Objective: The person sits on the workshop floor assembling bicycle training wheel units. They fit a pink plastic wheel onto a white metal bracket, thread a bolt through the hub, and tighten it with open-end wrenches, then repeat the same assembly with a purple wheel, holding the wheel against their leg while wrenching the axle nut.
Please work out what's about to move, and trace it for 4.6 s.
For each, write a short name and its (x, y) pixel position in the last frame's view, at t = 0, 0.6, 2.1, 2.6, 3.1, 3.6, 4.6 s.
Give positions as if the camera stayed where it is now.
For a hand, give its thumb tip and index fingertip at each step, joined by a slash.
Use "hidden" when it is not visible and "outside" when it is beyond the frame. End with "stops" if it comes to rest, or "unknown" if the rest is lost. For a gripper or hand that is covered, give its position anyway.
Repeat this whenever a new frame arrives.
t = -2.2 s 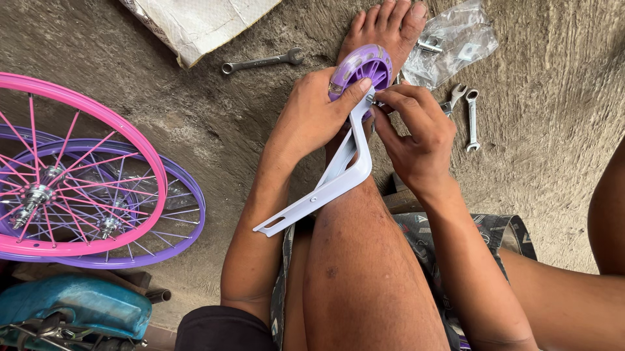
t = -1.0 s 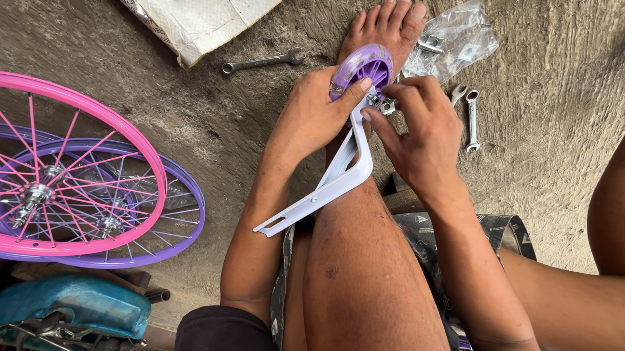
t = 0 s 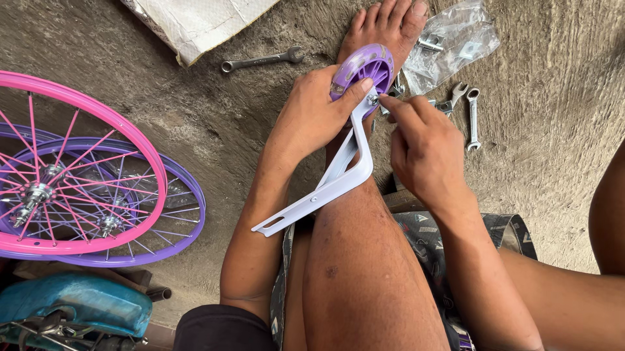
purple training wheel with white bracket: (363, 89) (364, 89) (366, 90) (366, 89) (365, 88) (366, 88) (318, 76)
left hand: (372, 83)/(356, 86) (372, 86)/(353, 87) (374, 84)/(346, 91) (375, 82)/(353, 84) (372, 81)/(350, 83) (379, 101)/(358, 89) (313, 79)/(320, 70)
right hand: (402, 126)/(383, 93) (392, 124)/(380, 96) (371, 111)/(386, 103) (370, 109)/(388, 104) (368, 110)/(387, 102) (443, 111)/(471, 95) (462, 126)/(475, 121)

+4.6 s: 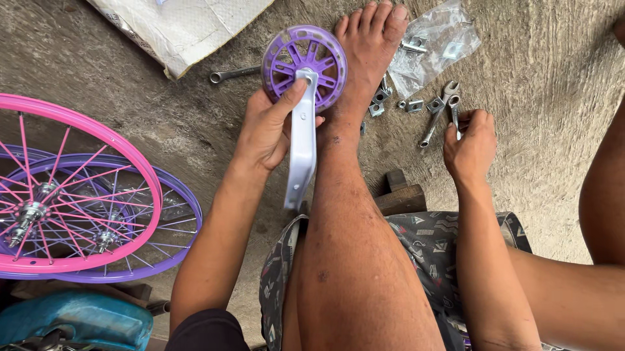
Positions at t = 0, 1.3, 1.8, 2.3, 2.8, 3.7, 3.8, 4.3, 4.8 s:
purple training wheel with white bracket: (305, 83) (251, 89) (246, 123) (333, 182) (336, 171) (361, 173) stops
large silver combination wrench: (246, 71) (246, 71) (246, 71) (269, 59) (373, 84) (473, 110) (454, 108) (397, 108) (380, 107)
small silver combination wrench: (455, 121) (399, 146) (414, 127) (414, 127) hidden hidden hidden hidden hidden
left hand: (300, 86)/(307, 77) (232, 96)/(254, 92) (248, 135)/(240, 115) (326, 192)/(314, 173) (334, 177)/(326, 157) (352, 181)/(353, 159) (354, 185)/(359, 164) (367, 182)/(372, 157) (362, 179)/(376, 153)
right hand: (452, 125)/(464, 119) (398, 107)/(408, 105) (280, 68)/(273, 45) (290, 72)/(292, 62) (393, 129)/(396, 104) (472, 116)/(438, 122) (453, 107)/(428, 119) (392, 111)/(387, 121) (407, 60)/(381, 80)

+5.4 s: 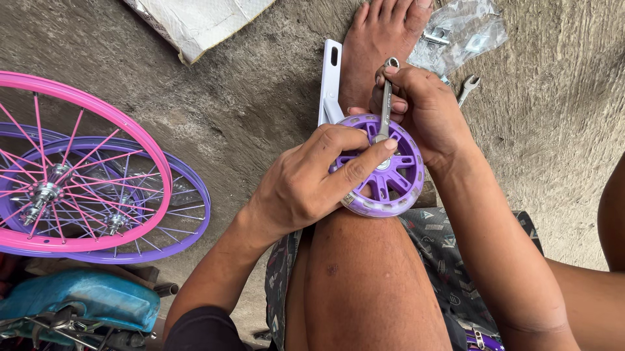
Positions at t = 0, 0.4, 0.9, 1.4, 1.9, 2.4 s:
left hand: (375, 169)/(391, 140) (375, 176)/(388, 153) (379, 173)/(394, 138) (380, 170)/(408, 148) (384, 160)/(413, 137) (386, 168)/(415, 146)
right hand: (391, 67)/(380, 85) (394, 64)/(374, 66) (394, 72)/(385, 81) (378, 74)/(376, 93) (378, 72)/(368, 83) (376, 71)/(362, 85)

